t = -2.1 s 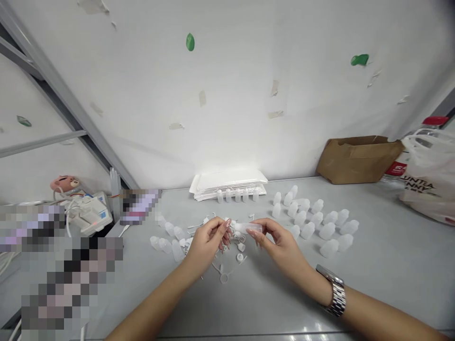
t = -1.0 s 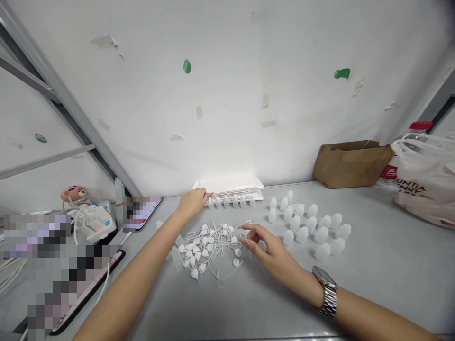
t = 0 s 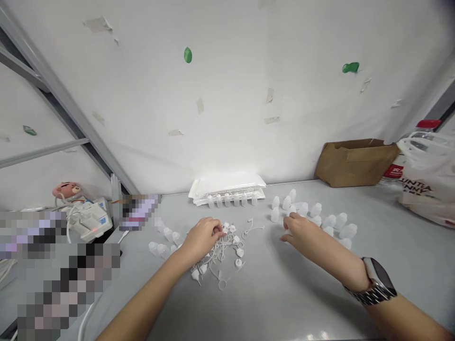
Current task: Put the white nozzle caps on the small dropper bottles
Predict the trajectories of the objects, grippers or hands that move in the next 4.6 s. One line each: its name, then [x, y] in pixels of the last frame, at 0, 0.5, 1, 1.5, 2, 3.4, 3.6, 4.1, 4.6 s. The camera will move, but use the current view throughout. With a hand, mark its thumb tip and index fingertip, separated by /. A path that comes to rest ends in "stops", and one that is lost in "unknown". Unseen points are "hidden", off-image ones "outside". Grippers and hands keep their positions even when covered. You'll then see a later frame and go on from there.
small translucent dropper bottle: [287, 227] [259, 239] [244, 239] [247, 237] [248, 241] [244, 242] [244, 238] [244, 241] [243, 238]
white tether strap with ring: hidden [225, 230] [234, 228] [236, 235] [241, 237] [236, 243] [237, 240] [238, 242] [241, 236]
left hand: [225, 232]/[222, 236] [230, 226]/[233, 224] [234, 231]/[238, 224] [237, 237]/[245, 226] [240, 232]/[243, 232] [238, 228]/[248, 241] [236, 226]/[244, 227] [237, 228]/[247, 233] [233, 225]/[244, 234]
right hand: [286, 234]/[290, 238] [255, 244]/[256, 243] [243, 248]/[249, 256] [243, 245]/[253, 256] [247, 247]/[247, 246] [249, 240]/[254, 260] [242, 240]/[241, 247] [249, 239]/[251, 255] [242, 241]/[246, 253]

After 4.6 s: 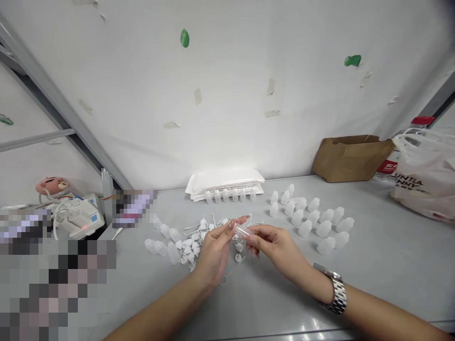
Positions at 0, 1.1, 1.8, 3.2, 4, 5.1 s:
small translucent dropper bottle: [245, 233] [242, 235] [256, 213] [246, 233] stops
white tether strap with ring: [242, 231] [242, 234] [264, 205] [242, 252] [240, 217] [244, 224]
left hand: [234, 220]/[245, 229] [237, 220]/[249, 225] [240, 250]/[247, 244] [234, 232]/[235, 226] [228, 231]/[234, 229] [232, 234]/[238, 227]
right hand: [243, 236]/[248, 248] [246, 234]/[246, 251] [262, 216]/[254, 223] [249, 238]/[247, 240] [249, 230]/[248, 229] [251, 222]/[251, 243]

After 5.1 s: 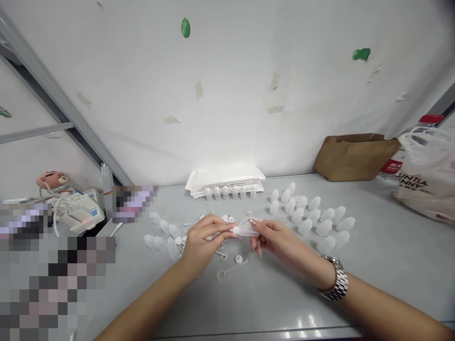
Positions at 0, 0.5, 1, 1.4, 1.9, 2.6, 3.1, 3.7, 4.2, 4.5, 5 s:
white tether strap with ring: [244, 222] [240, 227] [236, 218] [237, 217] [238, 219] [239, 222] [240, 228] [240, 235] [240, 237] [239, 232] [238, 232]
left hand: [231, 231]/[237, 225] [231, 222]/[232, 225] [219, 211]/[223, 215] [221, 212]/[225, 215] [225, 218]/[225, 217] [226, 219]/[228, 224] [227, 219]/[229, 224] [229, 223]/[232, 227] [226, 227]/[232, 232] [225, 217]/[231, 223] [229, 219]/[231, 230]
right hand: [251, 220]/[250, 241] [246, 225]/[250, 240] [254, 217]/[257, 237] [255, 216]/[258, 235] stops

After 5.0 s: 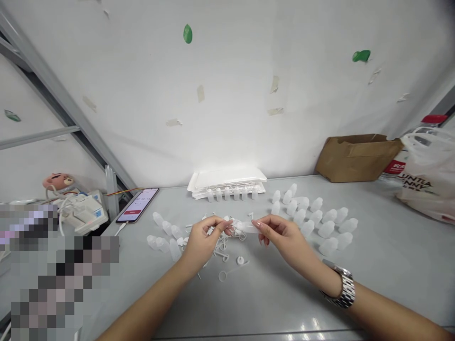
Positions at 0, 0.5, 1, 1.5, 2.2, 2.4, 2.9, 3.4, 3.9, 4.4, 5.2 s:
small translucent dropper bottle: [249, 227] [241, 241] [270, 178] [260, 190] stops
small translucent dropper bottle: [276, 196] [276, 196] [276, 196] [276, 196] [277, 195] [281, 183] [255, 229] [253, 224] [247, 226] [244, 232] [246, 238]
white nozzle cap: [237, 224] [236, 234] [269, 172] [261, 183] stops
white tether strap with ring: hidden hidden hidden hidden hidden hidden hidden [222, 230] [221, 218] [231, 229] [237, 247]
left hand: [230, 220]/[232, 231] [232, 229]/[238, 239] [223, 223]/[224, 208] [223, 223]/[225, 211] [216, 214]/[217, 210] [216, 214]/[216, 214] [225, 232]/[221, 230] [223, 226]/[223, 231] [221, 214]/[219, 217] [233, 223]/[237, 217] [242, 227]/[245, 226]
right hand: [255, 221]/[255, 232] [242, 250]/[238, 240] [267, 175]/[270, 178] [261, 187]/[261, 186] [273, 197]/[278, 198] [274, 184]/[279, 189] [253, 235]/[256, 236] [250, 226]/[251, 230] [247, 232]/[245, 236] [243, 238]/[243, 237] [247, 246]/[241, 241]

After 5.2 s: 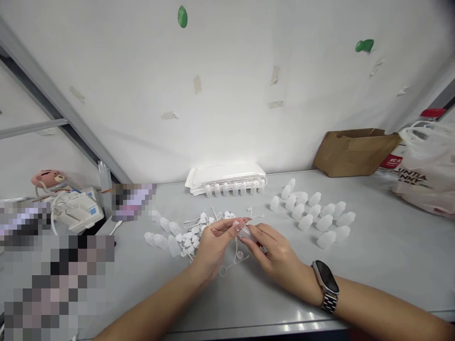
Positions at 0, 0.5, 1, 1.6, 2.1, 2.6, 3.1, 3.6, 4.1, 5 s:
small translucent dropper bottle: [246, 233] [241, 227] [244, 229] [244, 229] [242, 225] [244, 232] [239, 223] [243, 230] [258, 205] [251, 212]
white tether strap with ring: [237, 242] [234, 240] [236, 240] [240, 240] [244, 235] [246, 236] [247, 206] [249, 211] [271, 195] [262, 200]
left hand: [242, 223]/[245, 221] [233, 216]/[237, 217] [235, 216]/[244, 219] [237, 216]/[248, 221] [231, 213]/[240, 213] [237, 218]/[247, 222] [228, 211]/[239, 215] [236, 218]/[247, 226] [236, 224]/[235, 218] [236, 229]/[237, 224]
right hand: [247, 241]/[241, 237] [241, 234]/[239, 227] [246, 224]/[247, 242] [249, 225]/[254, 243] [243, 227]/[241, 236] [247, 232]/[252, 250] [243, 228]/[239, 235] [242, 235]/[248, 253] [261, 212]/[253, 213] [255, 217]/[251, 226]

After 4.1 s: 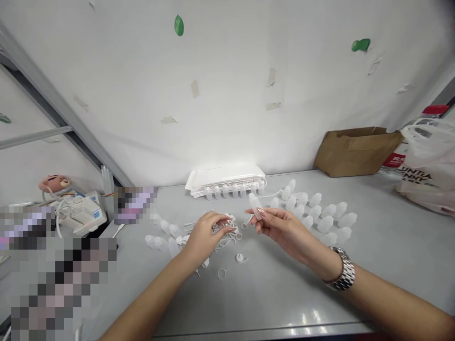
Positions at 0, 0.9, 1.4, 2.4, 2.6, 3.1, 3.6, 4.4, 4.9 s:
small translucent dropper bottle: [256, 207] [249, 214] [244, 224] [246, 226] [246, 226] [245, 229] [244, 233] [245, 231] [263, 243]
white tether strap with ring: [269, 196] [259, 202] [245, 214] [242, 238] [243, 237] [238, 243] [233, 250] [238, 244] [292, 273]
white nozzle cap: hidden [232, 229] [228, 221] [231, 222] [231, 221] [228, 225] [227, 227] [226, 223] [218, 217]
left hand: [235, 226]/[234, 220] [235, 231]/[236, 226] [229, 223]/[230, 219] [234, 225]/[232, 210] [230, 220]/[231, 210] [213, 206]/[234, 219] [218, 210]/[233, 215] [223, 215]/[231, 217] [214, 210]/[219, 210]
right hand: [258, 214]/[251, 214] [253, 219]/[249, 228] [247, 228]/[247, 235] [249, 234]/[242, 224] [249, 233]/[243, 222] [248, 236]/[241, 225] [249, 241]/[240, 229] [249, 240]/[242, 227] [269, 253]/[255, 230]

